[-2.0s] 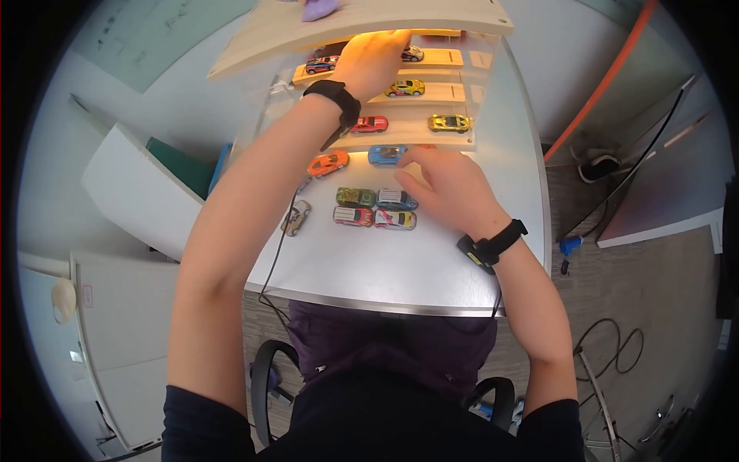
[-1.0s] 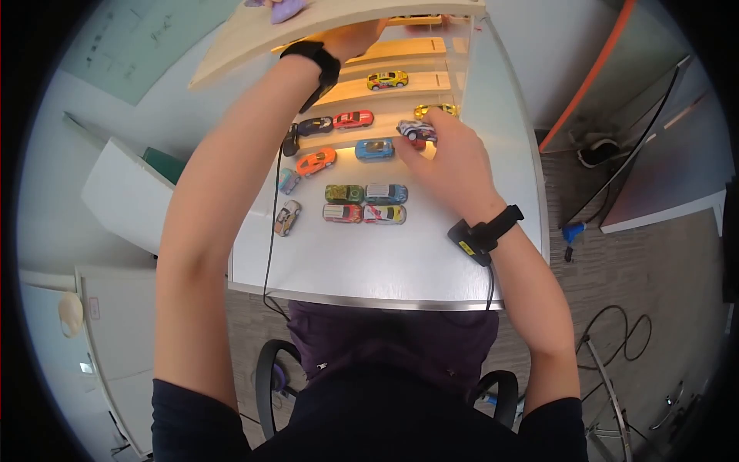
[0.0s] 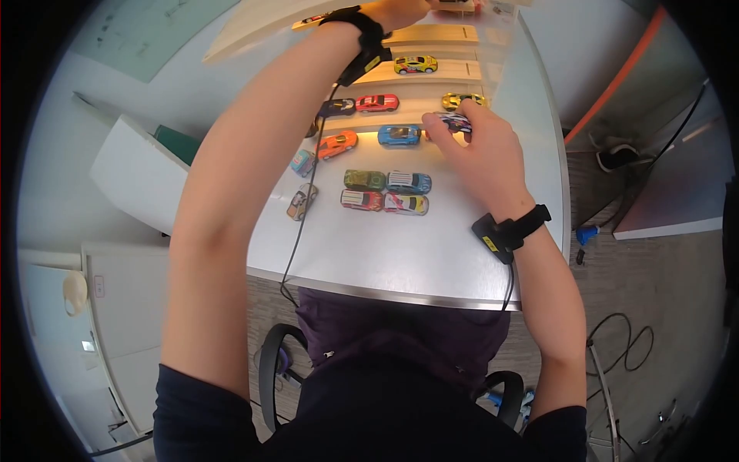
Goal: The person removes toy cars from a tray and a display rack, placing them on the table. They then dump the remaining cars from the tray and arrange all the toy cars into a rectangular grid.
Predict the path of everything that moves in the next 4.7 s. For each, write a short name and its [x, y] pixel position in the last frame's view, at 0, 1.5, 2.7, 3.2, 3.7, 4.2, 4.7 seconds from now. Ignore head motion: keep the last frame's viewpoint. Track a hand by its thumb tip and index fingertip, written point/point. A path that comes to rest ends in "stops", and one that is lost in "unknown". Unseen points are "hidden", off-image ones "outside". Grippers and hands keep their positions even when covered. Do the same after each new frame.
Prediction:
olive patterned toy car: hidden [263, 230] [362, 229] [407, 230] [356, 222] stops
left hand: outside [275, 230]/[256, 214] [352, 241]/[348, 224] [395, 243]/[395, 225] [343, 236]/[344, 217] [346, 230]/[346, 212] [343, 229]/[343, 211]
right hand: [426, 120]/[460, 132] [423, 131]/[450, 133] stops

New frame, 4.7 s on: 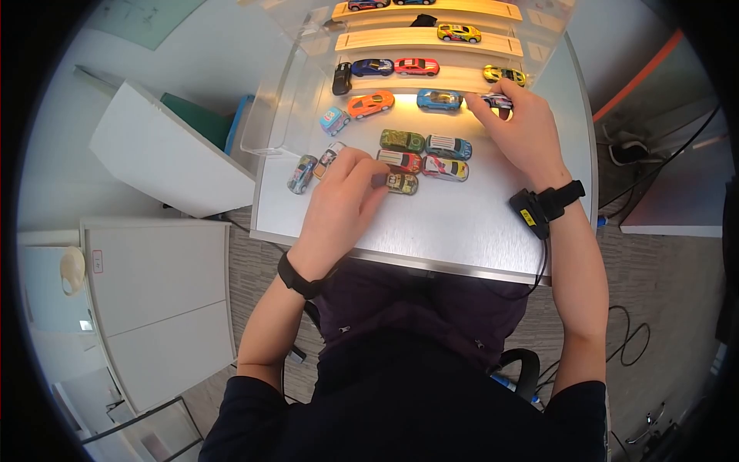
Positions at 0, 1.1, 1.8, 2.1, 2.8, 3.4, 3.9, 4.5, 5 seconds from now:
silver and tan toy car: [329, 158] [329, 158] [329, 158] [329, 158] [360, 203] [451, 198] [451, 192] stops
left hand: [380, 190]/[383, 171] [392, 195]/[401, 120] [330, 172]/[319, 140] [325, 188]/[314, 162] [346, 215]/[348, 202] [431, 205]/[441, 190] [435, 199]/[445, 182] [445, 206]/[438, 197] [398, 158]/[388, 150]
right hand: [467, 100]/[492, 98] [471, 100]/[493, 105] [466, 101]/[494, 108] [467, 101]/[491, 110] [469, 100]/[491, 109] [467, 101]/[491, 107] [467, 104]/[492, 109] stops

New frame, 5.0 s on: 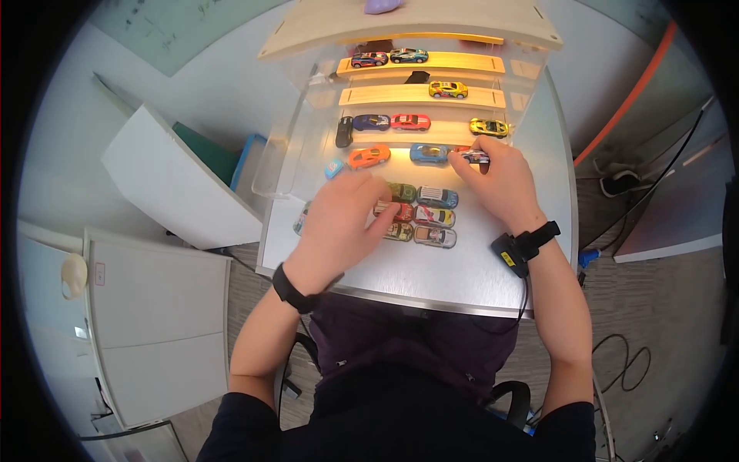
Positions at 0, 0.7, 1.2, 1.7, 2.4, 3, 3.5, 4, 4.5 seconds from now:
white race car with dark stripes: [476, 157] [478, 162] [475, 166] [478, 164] [483, 168] [488, 174] stops
gray-blue patterned toy car: [301, 219] [301, 219] hidden hidden [317, 211] stops
yellow toy car with colorful decals: [448, 89] [453, 89] [361, 162] [350, 207] stops
left hand: [390, 208]/[382, 202] [450, 93]/[452, 72] [351, 173]/[367, 146] [330, 211]/[321, 186] [315, 228]/[304, 217] [315, 225]/[310, 217] [326, 235]/[318, 249] [336, 234]/[323, 250] [372, 58]/[365, 41]
right hand: [451, 158]/[477, 165] [461, 165]/[479, 161] [459, 168]/[479, 162] [459, 175]/[474, 158] [467, 170]/[482, 161] [498, 131]/[503, 143] [508, 136]/[526, 155] [509, 132]/[530, 153] [515, 135]/[534, 155]

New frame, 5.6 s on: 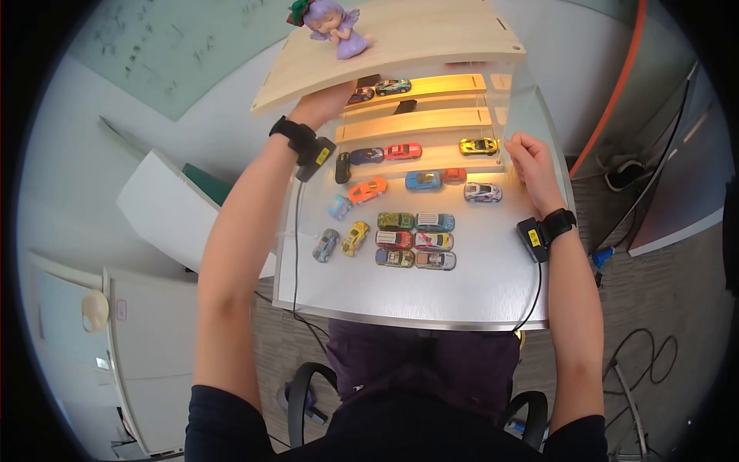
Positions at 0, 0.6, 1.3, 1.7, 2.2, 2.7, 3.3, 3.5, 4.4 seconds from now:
white race car with dark stripes: [483, 193] [483, 193] [483, 193] [483, 193] [479, 190] [442, 279] [431, 291] [427, 288] [427, 283]
turquoise race car: [393, 87] [372, 82] [477, 169] [507, 232] [446, 301] [392, 293] [392, 286] stops
silver and pink toy car: hidden hidden [459, 176] [446, 243] [429, 312] [371, 307] [368, 302] [372, 299] [365, 293]
left hand: [364, 74]/[365, 71] [378, 97]/[357, 87] [463, 187]/[463, 163] [485, 236]/[492, 220] [424, 312]/[442, 288] [383, 305]/[384, 285] [371, 299]/[384, 280] [371, 297]/[385, 277] [378, 290]/[373, 274]
right hand: [505, 141]/[517, 160] [504, 143]/[518, 163] [496, 153]/[509, 167] [480, 187]/[487, 179] [484, 200]/[485, 182] [449, 294]/[448, 273] [439, 303]/[436, 285] [436, 299]/[433, 284] [438, 296]/[438, 277]

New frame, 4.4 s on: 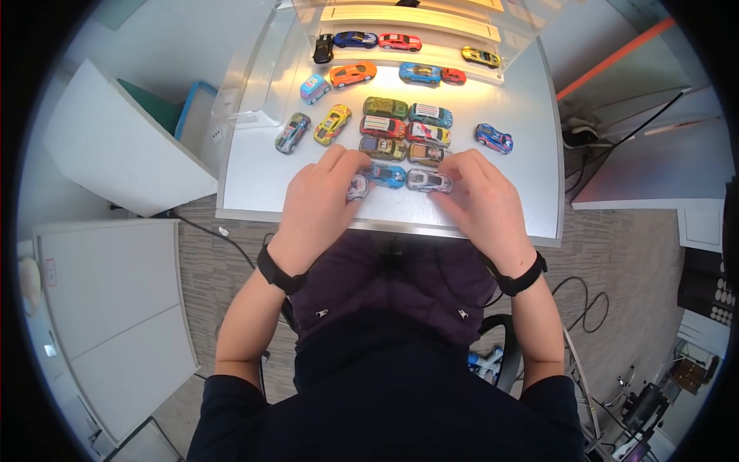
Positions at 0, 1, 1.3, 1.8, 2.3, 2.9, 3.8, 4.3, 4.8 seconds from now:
dark blue race car with red trim: [493, 139] [493, 139] [493, 139] [493, 139] [493, 139] [493, 145] [425, 200] stops
silver and pink toy car: [357, 187] [358, 184] [358, 185] [358, 190] [379, 196] stops
left hand: [364, 187]/[362, 166] [367, 181]/[356, 172] [370, 183]/[357, 170] [358, 203]/[354, 176] [367, 213]/[383, 185] [368, 206]/[370, 185] [366, 210]/[361, 185] [366, 209]/[363, 185] [342, 164]/[328, 143]
right hand: [440, 196]/[448, 173] [438, 191]/[451, 178] [438, 190]/[452, 177] [447, 190]/[464, 180] [492, 154]/[498, 123] [501, 160]/[502, 128] [443, 214]/[447, 201] [433, 214]/[440, 204] [438, 200]/[455, 195]

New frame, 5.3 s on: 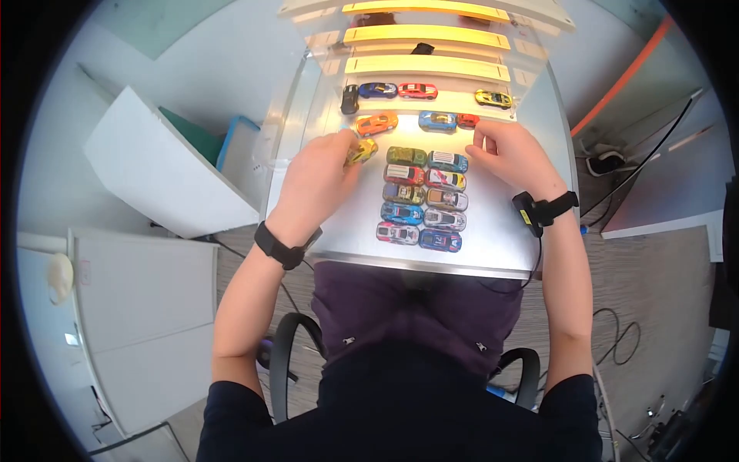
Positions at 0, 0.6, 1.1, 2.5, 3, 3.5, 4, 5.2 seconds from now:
gray-blue patterned toy car: hidden hidden hidden [345, 164] [415, 135] stops
yellow toy car with colorful decals: [361, 151] [457, 134] [452, 140] stops
left hand: [357, 164]/[351, 149] [445, 142]/[449, 127] [443, 139]/[447, 131] [333, 175]/[336, 162] [403, 138]/[410, 126] [405, 138]/[413, 129] [396, 134]/[400, 129] [436, 104]/[424, 84]
right hand: [472, 150]/[486, 149] [489, 146]/[487, 136] [484, 151]/[472, 135] [481, 153]/[473, 140] [478, 159]/[474, 142] [477, 160]/[473, 142] [476, 159]/[473, 142] [477, 152]/[473, 137]

